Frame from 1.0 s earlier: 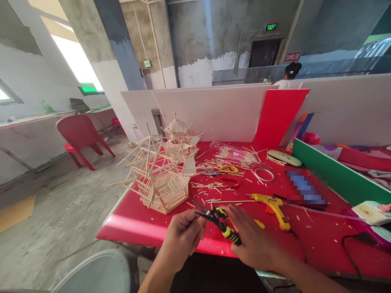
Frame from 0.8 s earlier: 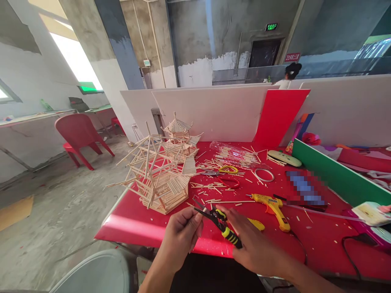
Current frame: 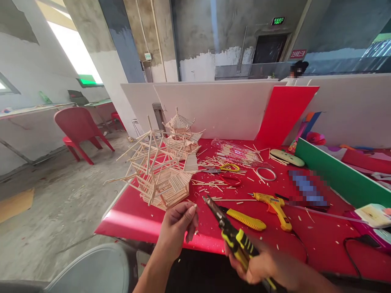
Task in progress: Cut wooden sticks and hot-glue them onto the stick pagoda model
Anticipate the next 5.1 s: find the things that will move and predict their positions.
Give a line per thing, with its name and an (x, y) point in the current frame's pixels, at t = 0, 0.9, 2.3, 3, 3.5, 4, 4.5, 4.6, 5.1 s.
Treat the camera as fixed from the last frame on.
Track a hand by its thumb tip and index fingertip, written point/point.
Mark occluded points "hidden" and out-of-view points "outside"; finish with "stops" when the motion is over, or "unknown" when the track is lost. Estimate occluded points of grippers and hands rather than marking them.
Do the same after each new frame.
yellow hot glue gun: (275, 206) (275, 206) (270, 190) (191, 173) (188, 173) (186, 173) (184, 174) stops
short wooden stick piece: (195, 208) (168, 188) (170, 186) (169, 187) (170, 188) (170, 188) (171, 191) (171, 191) (168, 194)
left hand: (198, 208)/(198, 216) (171, 186)/(171, 195) (176, 185)/(174, 192) (174, 189)/(174, 194) (174, 188)/(174, 192) (174, 188)/(174, 191) (174, 193)/(174, 198) (174, 194)/(174, 199) (171, 195)/(172, 200)

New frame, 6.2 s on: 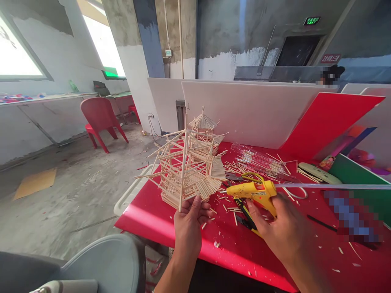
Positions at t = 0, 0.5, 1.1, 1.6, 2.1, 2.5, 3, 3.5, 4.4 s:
yellow hot glue gun: (257, 193) (262, 198) (263, 199) (294, 210) (293, 209) (301, 213) stops
thin wooden stick offcut: hidden hidden hidden hidden hidden hidden hidden (233, 195) (222, 212)
left hand: (203, 196)/(201, 201) (205, 194)/(200, 202) (197, 189)/(202, 201) (239, 214)/(239, 220) (242, 208)/(243, 208) (239, 216)/(238, 217) (234, 219)/(234, 222) (236, 211)/(233, 215) (230, 231)/(229, 239)
right hand: (249, 202)/(263, 195) (258, 207)/(271, 202) (261, 207)/(272, 205) (302, 222)/(299, 217) (294, 207)/(290, 199) (216, 184)/(216, 178) (217, 186)/(216, 180) (232, 192)/(230, 199) (225, 224)/(224, 230)

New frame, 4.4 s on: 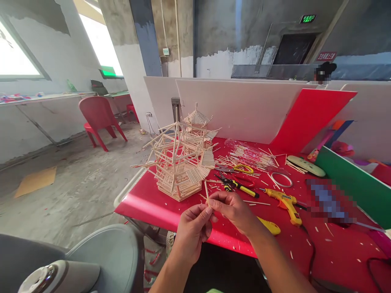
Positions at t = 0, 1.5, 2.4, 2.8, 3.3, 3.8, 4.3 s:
bundle of long wooden sticks: hidden hidden hidden (256, 154) (259, 155) (278, 161) (263, 194)
left hand: (213, 208)/(213, 216) (258, 166)/(251, 166) (262, 161)/(255, 158) (264, 157)/(258, 156) (262, 159)/(257, 157) (272, 153)/(271, 158) (258, 167)/(260, 182)
right hand: (209, 202)/(209, 209) (272, 160)/(274, 158) (265, 160)/(267, 158) (262, 157)/(263, 155) (271, 157)/(271, 156) (296, 183)/(292, 191) (254, 221)/(247, 237)

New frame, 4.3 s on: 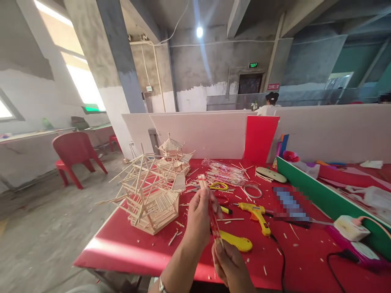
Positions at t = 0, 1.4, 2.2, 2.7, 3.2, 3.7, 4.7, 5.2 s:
bundle of long wooden sticks: (211, 212) (238, 223) (189, 227) (177, 218) stops
long wooden stick: hidden hidden (178, 226) (183, 228) (166, 249) (164, 249) (170, 247) (169, 246)
left hand: (207, 187)/(213, 201) (241, 211)/(247, 231) (181, 238)/(182, 237) (182, 231)/(185, 239) (167, 228)/(168, 232) (161, 222)/(163, 226) (164, 216)/(163, 223) (164, 214)/(162, 220)
right hand: (216, 241)/(216, 261) (243, 188)/(237, 202) (190, 203)/(192, 211) (254, 216)/(257, 213) (251, 212)/(255, 211) (193, 220)/(195, 216) (196, 222)/(196, 219) (196, 223)/(196, 222)

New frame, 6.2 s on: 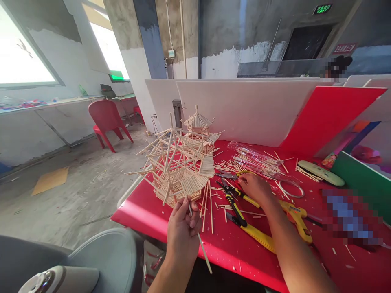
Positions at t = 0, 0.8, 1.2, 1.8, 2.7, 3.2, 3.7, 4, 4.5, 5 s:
black and yellow cutting pliers: (237, 200) (233, 201) (241, 190) (240, 178) (248, 238) (256, 247) (260, 239) (256, 235) (256, 242) (255, 268)
long wooden stick: (197, 232) (198, 235) (199, 237) (198, 235) (222, 224) (230, 231) (236, 228) (233, 222) (224, 223) (221, 234)
left hand: (192, 199)/(189, 202) (192, 199)/(188, 204) (190, 198)/(188, 204) (188, 196)/(188, 204) (228, 225)/(225, 235) (237, 235)/(236, 247) (243, 228)/(241, 245) (243, 223)/(237, 236) (232, 225)/(227, 240) (225, 235)/(221, 255)
right hand: (240, 180)/(241, 182) (235, 215)/(236, 189) (244, 196)/(239, 184) (259, 185)/(235, 173) (260, 265)/(239, 215) (268, 270)/(243, 217) (271, 263)/(246, 216) (269, 261)/(244, 215) (268, 274)/(247, 229) outside/(237, 272)

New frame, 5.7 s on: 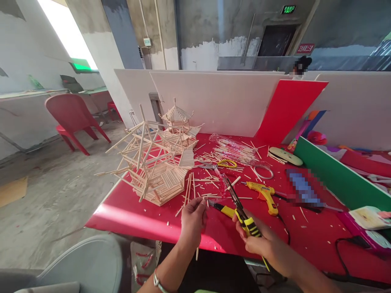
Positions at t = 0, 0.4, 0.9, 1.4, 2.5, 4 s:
black and yellow cutting pliers: (246, 221) (239, 232) (230, 242) (224, 190) (220, 193) (220, 193)
short wooden stick piece: hidden (202, 203) (198, 210) (185, 206) (162, 190) (160, 183)
left hand: (209, 197)/(207, 200) (205, 189)/(210, 196) (202, 203)/(205, 207) (188, 203)/(187, 203) (161, 190)/(160, 201) (164, 181)/(157, 189)
right hand: (241, 238)/(232, 224) (242, 255)/(227, 246) (240, 271)/(222, 255) (223, 202)/(228, 186) (169, 198)/(160, 191) (198, 199)/(191, 191)

